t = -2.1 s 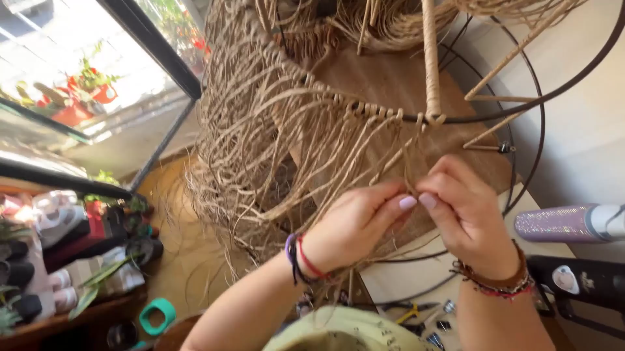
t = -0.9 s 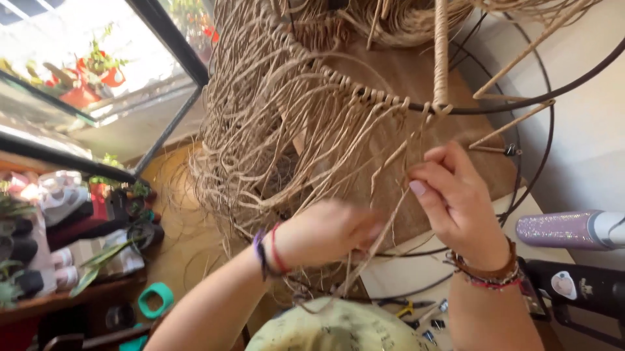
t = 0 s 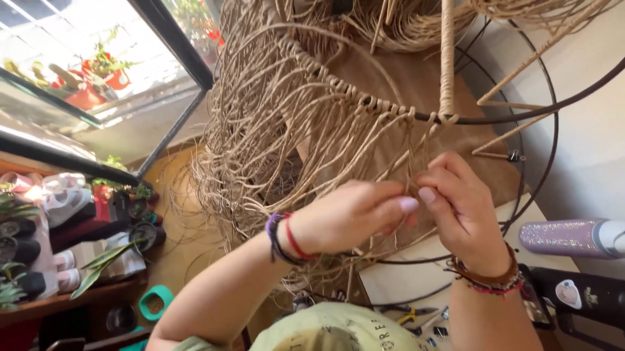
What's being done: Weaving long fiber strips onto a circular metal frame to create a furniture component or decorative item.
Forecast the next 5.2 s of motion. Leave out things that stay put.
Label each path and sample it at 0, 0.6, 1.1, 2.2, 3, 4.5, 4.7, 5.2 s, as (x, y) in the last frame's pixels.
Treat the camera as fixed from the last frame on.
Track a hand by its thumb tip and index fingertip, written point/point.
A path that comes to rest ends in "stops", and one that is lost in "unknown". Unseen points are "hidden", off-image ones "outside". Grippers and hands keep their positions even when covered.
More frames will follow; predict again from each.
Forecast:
tan fiber cord: (411, 185) (398, 215) (408, 180) (398, 211) (409, 179) (397, 198) (401, 196) (408, 161)
left hand: (413, 205)/(400, 222) (357, 258)/(351, 261) (391, 214)/(386, 216) (338, 249)/(336, 251) (406, 198)/(394, 209) (373, 255)/(363, 230) (384, 222)/(368, 233) (398, 197)/(396, 201)
right hand: (424, 185)/(412, 190) (422, 184)/(410, 186) (428, 181)/(413, 179) (424, 180)/(410, 183) (422, 184)/(413, 184) (412, 191)/(398, 194) (419, 187)/(404, 187) (409, 201)/(396, 198)

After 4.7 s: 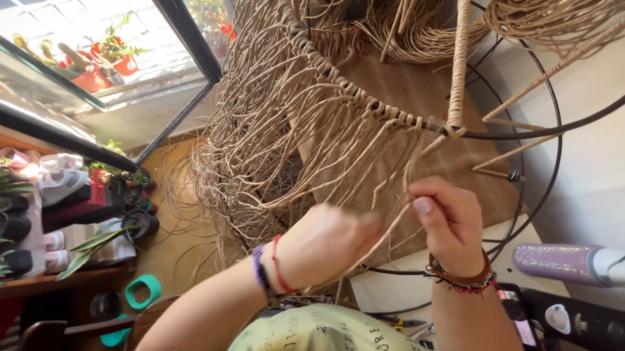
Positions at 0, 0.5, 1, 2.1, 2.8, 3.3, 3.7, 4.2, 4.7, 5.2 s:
tan fiber cord: (402, 208) (413, 177) (422, 175) (419, 150) (422, 153) (414, 146) (418, 150) (409, 170) (402, 184) (365, 201)
left hand: (383, 233)/(366, 242) (401, 208)/(398, 211) (428, 169)/(403, 157) (439, 143)/(456, 103) (429, 74)/(434, 86) (437, 63)/(425, 80) (432, 67)/(429, 82) (386, 200)/(403, 199) (453, 147)/(411, 139) (438, 137)/(424, 122)
right hand: (421, 200)/(405, 198) (410, 212)/(396, 209) (423, 215)/(423, 210) (431, 191)/(403, 186) (422, 184)/(414, 220) (424, 185)/(417, 220) (413, 185)/(411, 216) (401, 191)/(393, 208) (391, 190)/(386, 212) (353, 202)/(343, 217)

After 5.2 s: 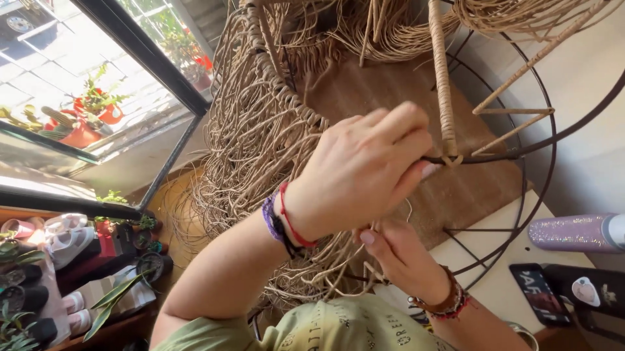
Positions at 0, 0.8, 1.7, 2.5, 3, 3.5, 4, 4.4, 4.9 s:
tan fiber cord: (376, 224) (380, 176) hidden hidden hidden hidden hidden hidden hidden
left hand: (437, 165)/(421, 149) (290, 264)/(311, 239) outside outside outside outside outside outside outside
right hand: (365, 231)/(357, 243) (357, 283)/(355, 268) outside outside outside outside outside outside outside

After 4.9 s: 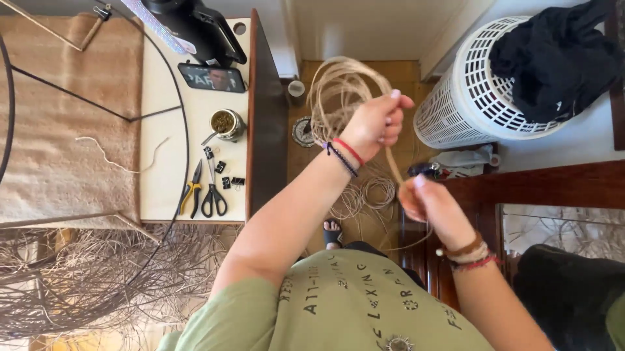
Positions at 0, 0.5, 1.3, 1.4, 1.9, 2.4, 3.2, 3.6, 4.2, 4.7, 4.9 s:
tan fiber cord: (347, 93) (367, 124) (367, 141) (366, 141) (367, 105) (366, 138) (393, 142) (392, 145) (378, 143) (388, 148) (388, 157)
left hand: (396, 92)/(410, 102) (352, 120)/(360, 140) (370, 146)/(376, 148) (363, 152)/(368, 163) (288, 131)/(301, 140) (359, 207)/(352, 222) (360, 129)/(368, 123) (356, 138)/(346, 141) (393, 181)/(387, 203) (367, 122)/(389, 125) (347, 109)/(358, 113)
right hand: (416, 176)/(403, 203) (390, 141)/(391, 131) (386, 139)/(365, 138) (382, 136)/(370, 137) (428, 104)/(421, 105) (382, 115)/(372, 108) (426, 140)/(422, 118) (449, 141)/(436, 134) (393, 129)/(370, 139) (398, 157)/(389, 171) (411, 174)/(404, 190)

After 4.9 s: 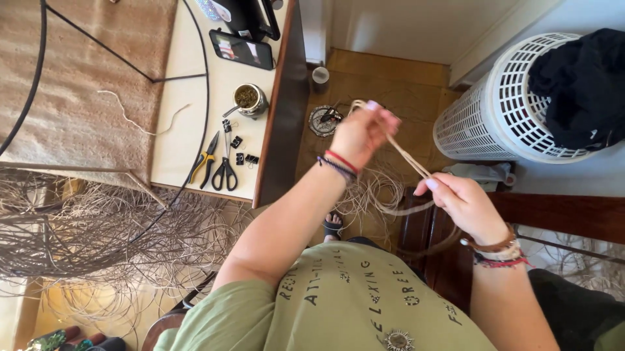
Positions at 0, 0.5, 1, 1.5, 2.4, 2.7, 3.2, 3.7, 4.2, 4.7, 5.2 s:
tan fiber cord: (408, 159) (406, 187) (410, 152) (404, 154) (413, 143) (429, 106) (426, 91) (426, 114) (425, 104) (403, 142) (371, 142)
left hand: (374, 103)/(384, 109) (419, 172)/(421, 163) (410, 154)/(398, 150) (405, 139)/(392, 147) (412, 127)/(407, 126) (364, 99)/(355, 118) (384, 101)/(378, 117) (405, 102)/(388, 120) (408, 99)/(405, 98) (405, 120)/(399, 124) (354, 141)/(339, 157)
right hand: (429, 180)/(420, 195) (428, 160)/(422, 165) (432, 149)/(425, 128) (425, 137)/(413, 120) (436, 118)/(428, 103) (533, 99)/(520, 82) (505, 95)/(495, 82) (479, 99)/(468, 74) (455, 95)/(444, 74) (412, 108)/(396, 96) (378, 126)/(363, 117)

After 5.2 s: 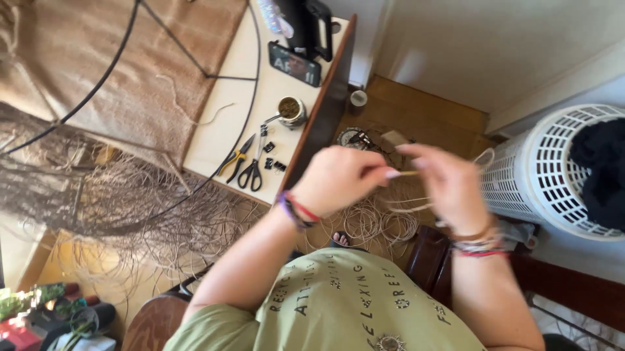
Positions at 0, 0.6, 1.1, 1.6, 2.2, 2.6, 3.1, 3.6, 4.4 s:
tan fiber cord: (408, 175) (304, 195) (208, 233) (163, 255) (141, 263) (125, 264) (185, 246) (151, 281) (173, 246)
left hand: (393, 171)/(374, 183) (229, 197)/(233, 207) (138, 239)/(147, 235) (107, 251)/(106, 247) (113, 264)/(126, 254) (92, 251)/(51, 214) (70, 243)/(93, 224) (138, 291)/(140, 260) (71, 258)/(100, 236)
right hand: (418, 162)/(405, 150) (373, 183)/(359, 171) (266, 228)/(252, 221) (206, 254)/(201, 250) (162, 264)/(160, 274) (157, 259)/(158, 255) (242, 257)/(240, 248) (159, 282)/(166, 276) (227, 262)/(228, 260)

